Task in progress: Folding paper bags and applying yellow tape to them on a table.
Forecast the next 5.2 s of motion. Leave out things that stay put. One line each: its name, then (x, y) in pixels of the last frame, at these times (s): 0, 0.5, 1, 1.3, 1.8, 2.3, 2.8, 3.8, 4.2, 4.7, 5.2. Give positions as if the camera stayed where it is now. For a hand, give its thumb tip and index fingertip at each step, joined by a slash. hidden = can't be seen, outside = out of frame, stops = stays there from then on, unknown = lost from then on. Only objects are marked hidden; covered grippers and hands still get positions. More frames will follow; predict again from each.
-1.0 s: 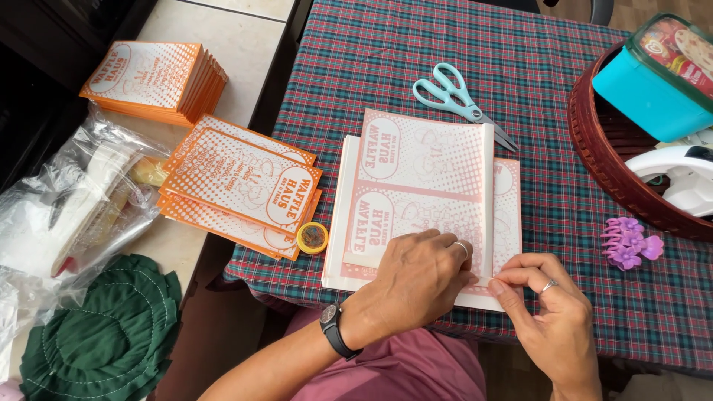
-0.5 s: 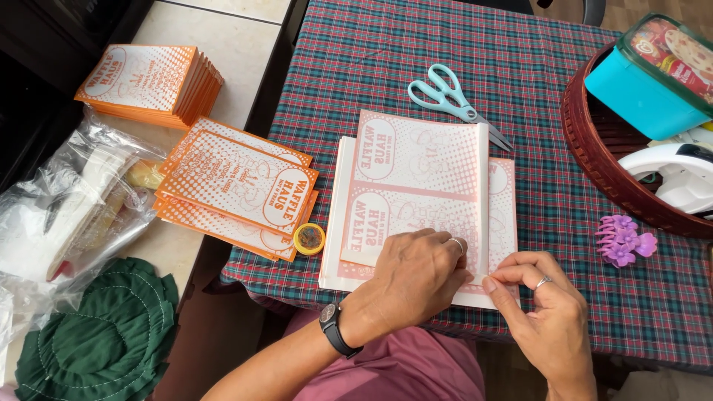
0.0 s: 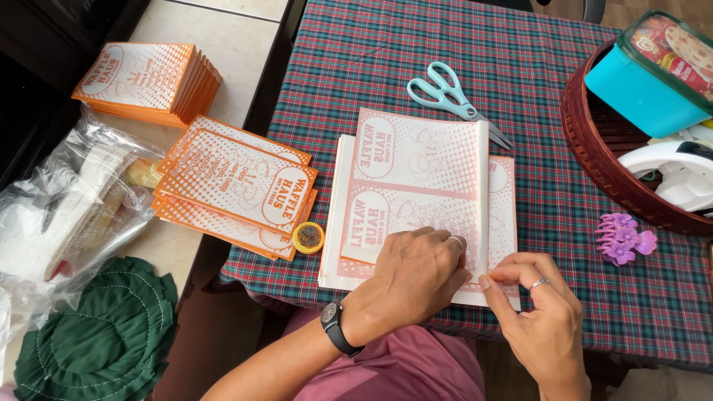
yellow tape roll: (308, 237) (308, 237) (308, 237) (308, 237) (308, 237) (308, 237) (308, 237) (416, 274) (352, 258) (336, 254) (321, 250)
left hand: (466, 269)/(445, 267) (465, 269)/(443, 267) (386, 266)/(365, 263) (366, 264)/(347, 264) (363, 262)/(345, 268) (334, 258)/(359, 253) (369, 314)/(392, 274) (413, 306)/(426, 274) (355, 284)/(372, 258) (415, 302)/(428, 271) (332, 267)/(335, 247)
right hand: (486, 276)/(493, 280) (503, 300)/(485, 294) (448, 319)/(452, 285) (443, 315)/(450, 282) (440, 306)/(446, 283) (447, 304)/(446, 281) (452, 307)/(434, 282) (448, 310)/(441, 288) (448, 303)/(436, 282) (497, 307)/(478, 280) (501, 309)/(476, 280)

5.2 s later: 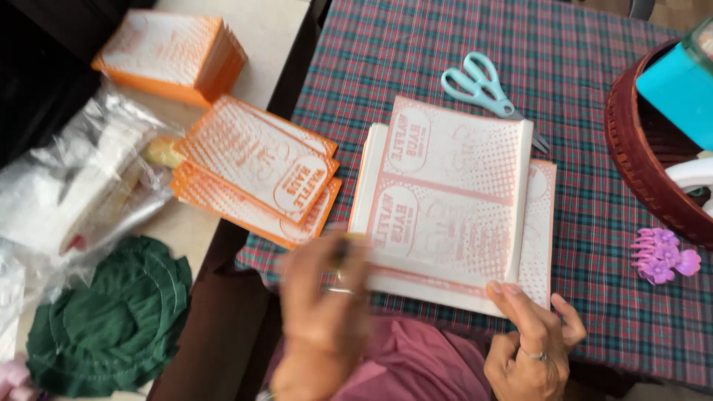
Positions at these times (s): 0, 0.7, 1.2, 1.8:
yellow tape roll: (350, 247) (449, 284) (471, 290) (574, 296)
left hand: (359, 266)/(365, 246) (445, 312)/(478, 281) (449, 309)/(439, 278) (452, 316)/(433, 284)
right hand: (532, 323)/(511, 290) (502, 322)/(513, 287) (464, 298)/(473, 295) (556, 290)/(570, 290)

